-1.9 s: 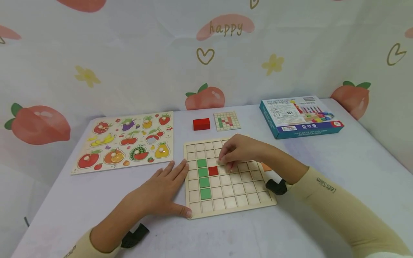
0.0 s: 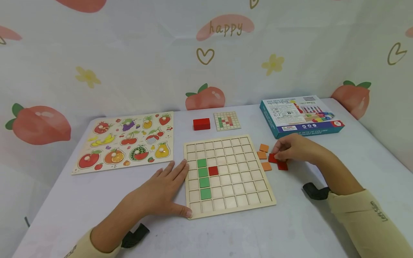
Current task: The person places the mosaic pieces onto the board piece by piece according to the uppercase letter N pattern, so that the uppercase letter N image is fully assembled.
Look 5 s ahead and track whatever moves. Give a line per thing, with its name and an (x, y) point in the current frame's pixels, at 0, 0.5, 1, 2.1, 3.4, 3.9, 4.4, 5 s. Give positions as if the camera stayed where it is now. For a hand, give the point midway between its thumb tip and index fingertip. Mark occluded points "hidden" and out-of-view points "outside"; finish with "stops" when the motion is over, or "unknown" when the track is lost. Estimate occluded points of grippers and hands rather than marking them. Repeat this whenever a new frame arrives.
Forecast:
red square mosaic tile: (273, 158) (273, 156) (270, 157) (249, 165) (227, 179) stops
right hand: (272, 157) (273, 154) (269, 155) (249, 163) (228, 177) (230, 175) (254, 162) (279, 168)

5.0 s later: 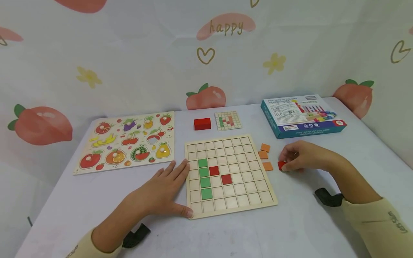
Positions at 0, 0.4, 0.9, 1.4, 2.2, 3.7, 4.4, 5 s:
red square mosaic tile: (282, 166) (282, 167) (280, 168) (276, 170) (259, 177) (240, 189) stops
right hand: (280, 168) (281, 169) (278, 166) (274, 168) (259, 175) (241, 186) (268, 158) (269, 167)

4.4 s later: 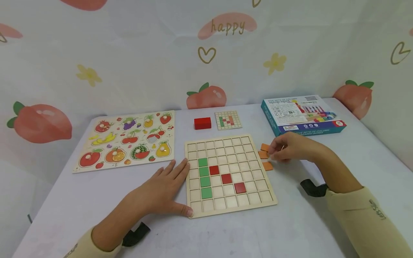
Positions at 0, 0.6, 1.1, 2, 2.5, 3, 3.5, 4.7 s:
orange square mosaic tile: (268, 166) (267, 166) (267, 166) (267, 162) (263, 162) (253, 166) (241, 173) (237, 177)
right hand: (268, 158) (269, 167) (269, 165) (267, 159) (263, 160) (253, 164) (241, 172) (258, 155)

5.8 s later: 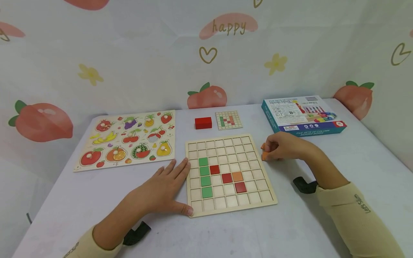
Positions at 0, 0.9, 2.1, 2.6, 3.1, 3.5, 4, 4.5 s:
orange square mosaic tile: (265, 156) (263, 155) (252, 157) (241, 163) (236, 166) stops
right hand: (265, 157) (263, 153) (251, 157) (241, 162) (237, 165) (235, 166) (247, 152) (263, 149)

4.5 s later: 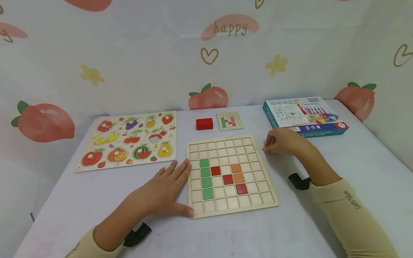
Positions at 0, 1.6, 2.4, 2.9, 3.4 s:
orange square mosaic tile: (265, 148) (262, 148) (250, 151) (240, 156) (234, 159)
right hand: (264, 150) (262, 146) (249, 150) (239, 155) (233, 158)

